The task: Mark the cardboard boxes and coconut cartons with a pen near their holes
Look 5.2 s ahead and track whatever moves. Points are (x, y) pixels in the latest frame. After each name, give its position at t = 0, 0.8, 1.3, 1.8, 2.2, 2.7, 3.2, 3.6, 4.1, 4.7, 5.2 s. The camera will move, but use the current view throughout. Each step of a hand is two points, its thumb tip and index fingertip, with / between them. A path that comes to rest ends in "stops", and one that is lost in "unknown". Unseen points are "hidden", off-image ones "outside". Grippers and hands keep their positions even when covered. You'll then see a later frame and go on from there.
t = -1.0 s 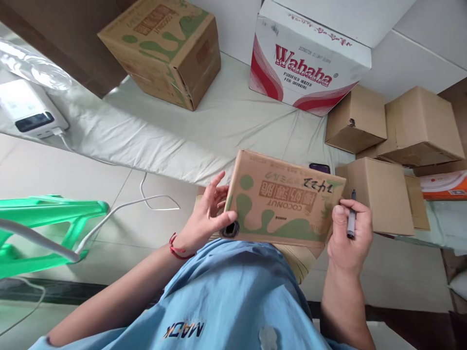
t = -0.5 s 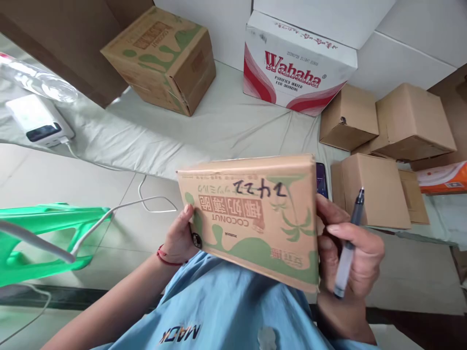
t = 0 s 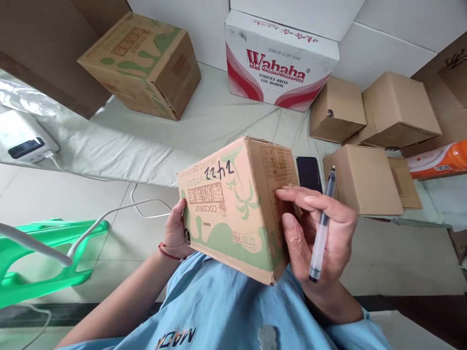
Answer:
coconut carton with handwritten 2422: (237, 207) (249, 177) (243, 175) (240, 180) (247, 173) (198, 162) (240, 192) (257, 177) (253, 141) (262, 135) (260, 133)
black pen with clear barrel: (323, 226) (322, 185) (312, 196) (332, 189) (339, 194) (292, 187) (324, 174) (320, 153) (294, 149) (265, 136) (267, 132)
left hand: (185, 197)/(207, 194) (177, 205)/(193, 201) (185, 198)/(195, 190) (171, 227)/(172, 179) (212, 238)/(180, 171) (133, 175)/(131, 148) (175, 186)/(172, 169) (199, 162)/(201, 156) (240, 184)/(225, 135) (252, 183)/(235, 137) (253, 184)/(236, 137)
right hand: (290, 220)/(310, 199) (294, 192)/(307, 178) (295, 209)/(305, 199) (316, 186)/(321, 185) (322, 193)/(329, 188) (273, 206)/(274, 201) (289, 179)/(312, 170) (300, 142)/(310, 146) (309, 131)/(286, 142) (244, 138)/(249, 141) (248, 149)/(248, 152)

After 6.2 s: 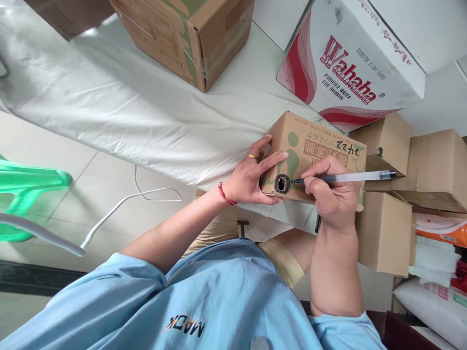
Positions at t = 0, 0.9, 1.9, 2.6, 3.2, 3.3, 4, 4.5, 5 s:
black pen with clear barrel: (344, 177) (337, 180) (334, 183) (332, 185) (333, 187) (333, 187) (333, 187) (356, 184) (371, 246)
right hand: (307, 178)/(304, 185) (299, 175)/(298, 178) (293, 180)/(293, 181) (291, 184)/(291, 185) (292, 188)/(290, 190) (292, 188)/(291, 191) (293, 189)/(292, 195) (320, 174)/(314, 174) (364, 219)/(368, 220)

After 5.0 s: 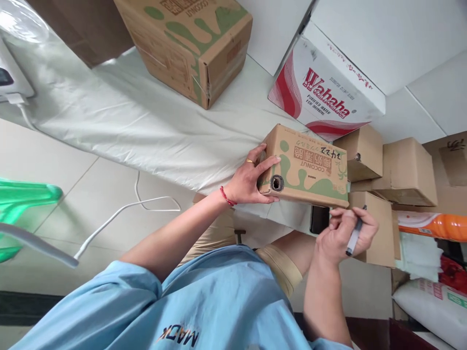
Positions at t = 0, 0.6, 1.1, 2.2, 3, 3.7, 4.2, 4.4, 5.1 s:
coconut carton with handwritten 2422: (304, 167) (303, 166) (299, 165) (301, 164) (302, 167) (300, 167) (287, 169) (284, 168) (408, 198)
black pen with clear barrel: (355, 233) (307, 216) stops
black smartphone: (319, 220) (319, 220) (322, 214) (313, 242) (350, 231) (324, 214) (324, 218) stops
left hand: (276, 205)/(278, 159) (274, 201)/(273, 156) (274, 202)/(272, 156) (276, 200)/(273, 158) (276, 202)/(273, 159) (276, 202)/(273, 160) (251, 201)/(253, 151) (248, 197)/(247, 151) (244, 196)/(246, 172)
right hand: (347, 210)/(350, 212) (295, 215)/(302, 205) (309, 217)/(332, 212) (284, 258)/(320, 233) (319, 234)/(355, 230) (311, 222)/(327, 217) (353, 202)/(322, 189) (354, 197)/(318, 181) (452, 252)/(418, 215)

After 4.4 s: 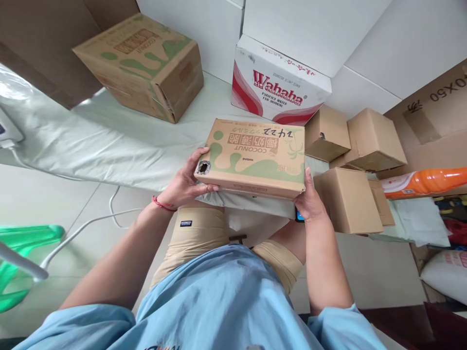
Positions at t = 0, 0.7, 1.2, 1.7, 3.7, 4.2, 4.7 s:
coconut carton with handwritten 2422: (252, 158) (350, 154) (436, 198) (386, 191) stops
coconut carton with green print: (144, 66) (144, 66) (144, 66) (144, 66) hidden (157, 97) (238, 145)
left hand: (217, 189)/(209, 148) (217, 190)/(212, 167) (215, 191)/(220, 187) (215, 189)/(219, 187) unknown
right hand: (308, 166)/(283, 163) (403, 194)/(374, 170) outside (423, 238)/(404, 233) (233, 193)/(228, 192) stops

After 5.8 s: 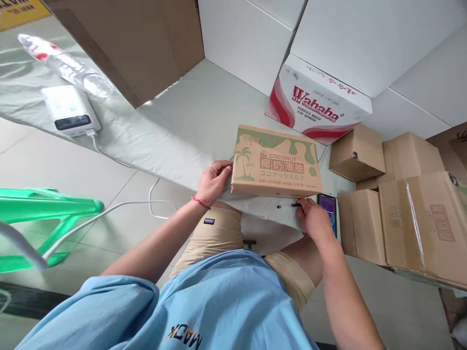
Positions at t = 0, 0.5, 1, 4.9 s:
coconut carton with green print: (277, 163) (291, 165) (292, 171) (257, 148)
left hand: (233, 166)/(234, 167) (248, 177)/(249, 172) (255, 192)/(257, 182) (257, 193)/(293, 174)
right hand: (302, 208)/(297, 203) (332, 179)/(330, 187) (342, 186)/(335, 192) (297, 183)/(292, 181)

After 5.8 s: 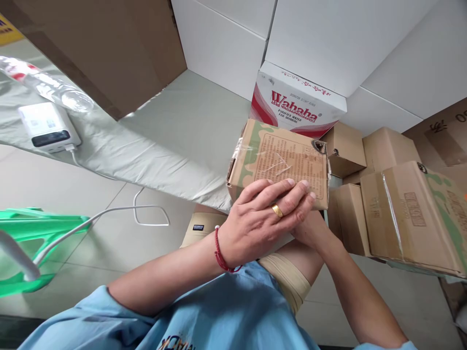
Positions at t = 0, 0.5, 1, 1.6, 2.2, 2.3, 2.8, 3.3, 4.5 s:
coconut carton with green print: (279, 167) (278, 186) (275, 195) (276, 201) stops
black pen with clear barrel: (364, 219) (454, 231) hidden (401, 205) (411, 213) (411, 211) (412, 215) (416, 217) (399, 207)
left hand: (290, 214)/(314, 204) (298, 232)/(314, 235) (297, 243)/(313, 248) (297, 251)/(307, 256) (297, 250)/(312, 250) (297, 251)/(311, 250) (296, 253)/(312, 250) (294, 251)/(312, 250) (298, 254)/(311, 254)

